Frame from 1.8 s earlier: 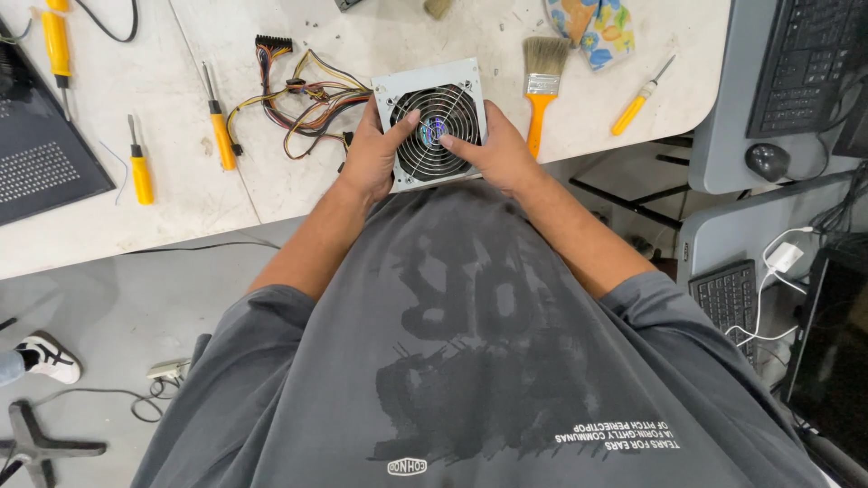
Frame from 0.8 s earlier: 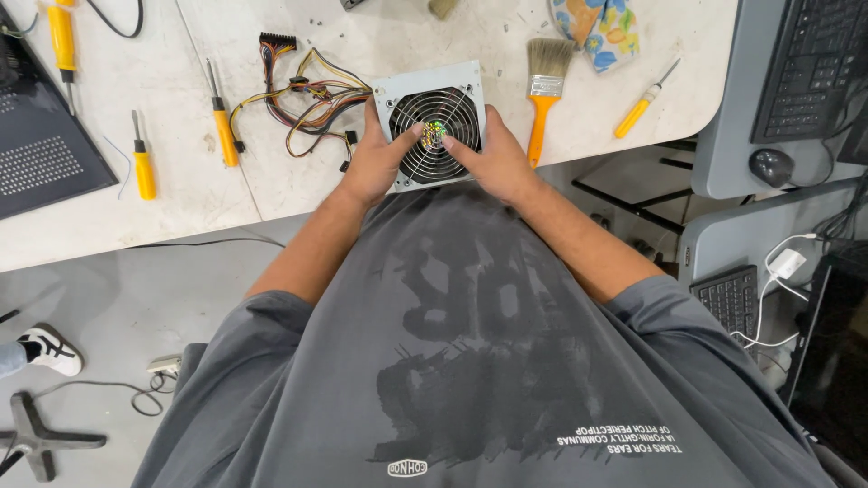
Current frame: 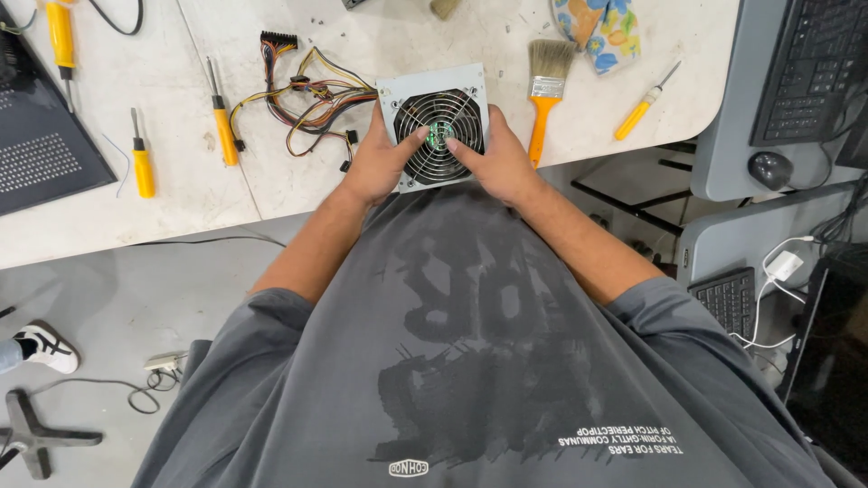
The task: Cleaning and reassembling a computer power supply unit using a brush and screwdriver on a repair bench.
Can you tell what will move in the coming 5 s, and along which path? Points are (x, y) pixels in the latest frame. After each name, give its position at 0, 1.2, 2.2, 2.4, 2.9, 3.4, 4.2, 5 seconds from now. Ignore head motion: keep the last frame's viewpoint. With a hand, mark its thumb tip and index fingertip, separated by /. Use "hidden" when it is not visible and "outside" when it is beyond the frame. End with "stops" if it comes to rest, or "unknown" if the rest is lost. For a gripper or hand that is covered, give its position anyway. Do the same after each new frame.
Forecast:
left hand: (437, 125)/(397, 85) (422, 127)/(387, 84) stops
right hand: (448, 137)/(472, 107) (444, 136)/(468, 106) (500, 79)/(505, 72) (503, 69)/(506, 62) (490, 83)/(491, 73) (481, 84)/(482, 74) (478, 84)/(478, 76) (479, 89)/(478, 82)

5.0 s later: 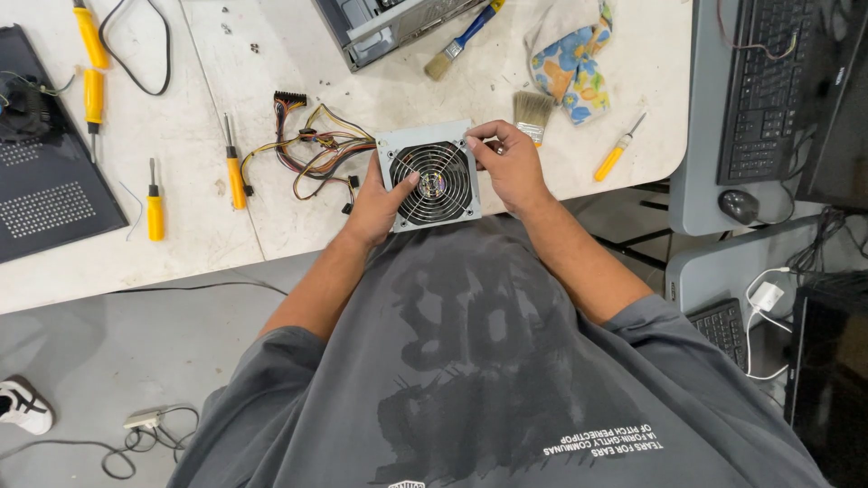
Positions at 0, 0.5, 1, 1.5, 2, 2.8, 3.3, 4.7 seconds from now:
small yellow-handled screwdriver: (617, 150) (617, 150) (617, 150) (617, 150) (617, 150) (647, 99) (512, 146) (471, 147)
right hand: (468, 141)/(467, 135) (465, 142)/(465, 134) (463, 145)/(465, 135) (464, 144)/(469, 138) (515, 128)/(517, 130) (669, 122)/(653, 101) (510, 151)/(502, 134) (464, 154)/(511, 145)

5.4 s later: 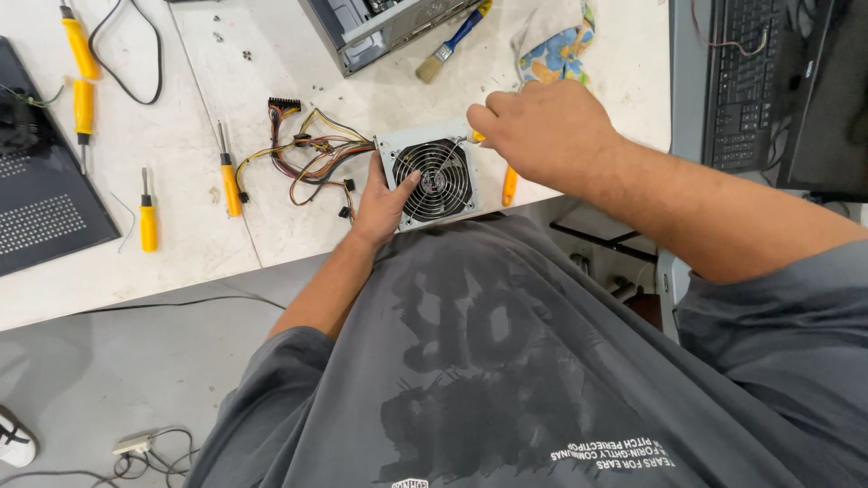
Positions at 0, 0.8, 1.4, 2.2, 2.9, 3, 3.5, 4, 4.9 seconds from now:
small yellow-handled screwdriver: (477, 137) (479, 137) (489, 134) (494, 133) (482, 141) (482, 138) (482, 136) (483, 133) (482, 146)
left hand: (416, 172)/(376, 151) (417, 171)/(377, 150) (418, 172)/(379, 147) (420, 173)/(388, 149) (418, 170)/(384, 146) (419, 177)/(386, 153) (422, 171)/(385, 149) (422, 169)/(380, 150) (392, 154)/(381, 150)
right hand: (519, 129)/(504, 128) (475, 147)/(518, 136) (477, 144)/(517, 126) (490, 141)/(520, 134) (510, 151)/(512, 147) (512, 137)/(516, 142) (481, 130)/(522, 146) (486, 125)/(521, 133) (480, 172)/(475, 164)

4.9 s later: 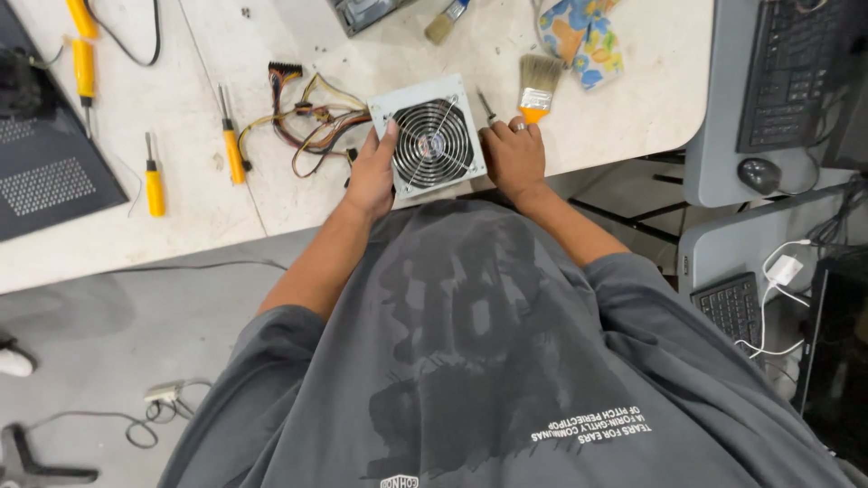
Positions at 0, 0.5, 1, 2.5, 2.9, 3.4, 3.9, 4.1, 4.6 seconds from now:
small yellow-handled screwdriver: (490, 115) (465, 103) stops
left hand: (392, 123)/(383, 118) (421, 157)/(392, 112) (438, 155)/(391, 120) (433, 163)/(395, 122) (432, 163)/(392, 124) (422, 164)/(391, 124) (420, 169)/(401, 123) stops
right hand: (489, 144)/(483, 135) (494, 150)/(490, 140) (489, 129)/(485, 131) (480, 129)/(480, 129) (472, 129)/(473, 128) stops

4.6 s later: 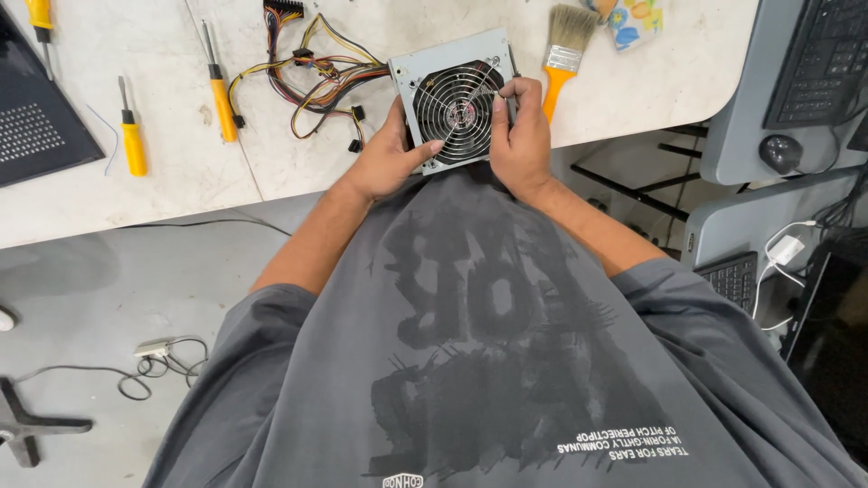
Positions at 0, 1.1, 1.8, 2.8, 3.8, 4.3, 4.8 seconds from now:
right hand: (501, 99)/(504, 93) (499, 99)/(501, 95) (503, 101)/(504, 96) (468, 131)/(473, 125) (437, 171)/(445, 168) (451, 163)/(459, 159) (439, 176)/(445, 172)

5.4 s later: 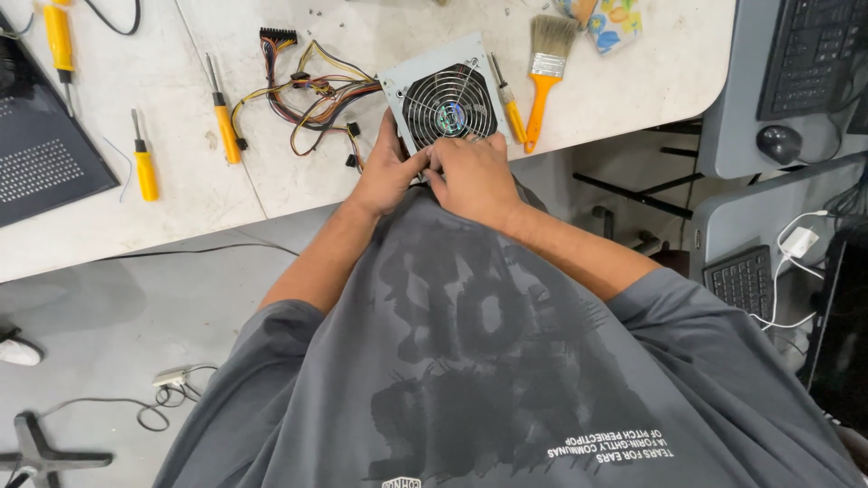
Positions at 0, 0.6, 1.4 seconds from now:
left hand: (431, 145)/(400, 96) (431, 145)/(410, 100) (432, 147)/(423, 112)

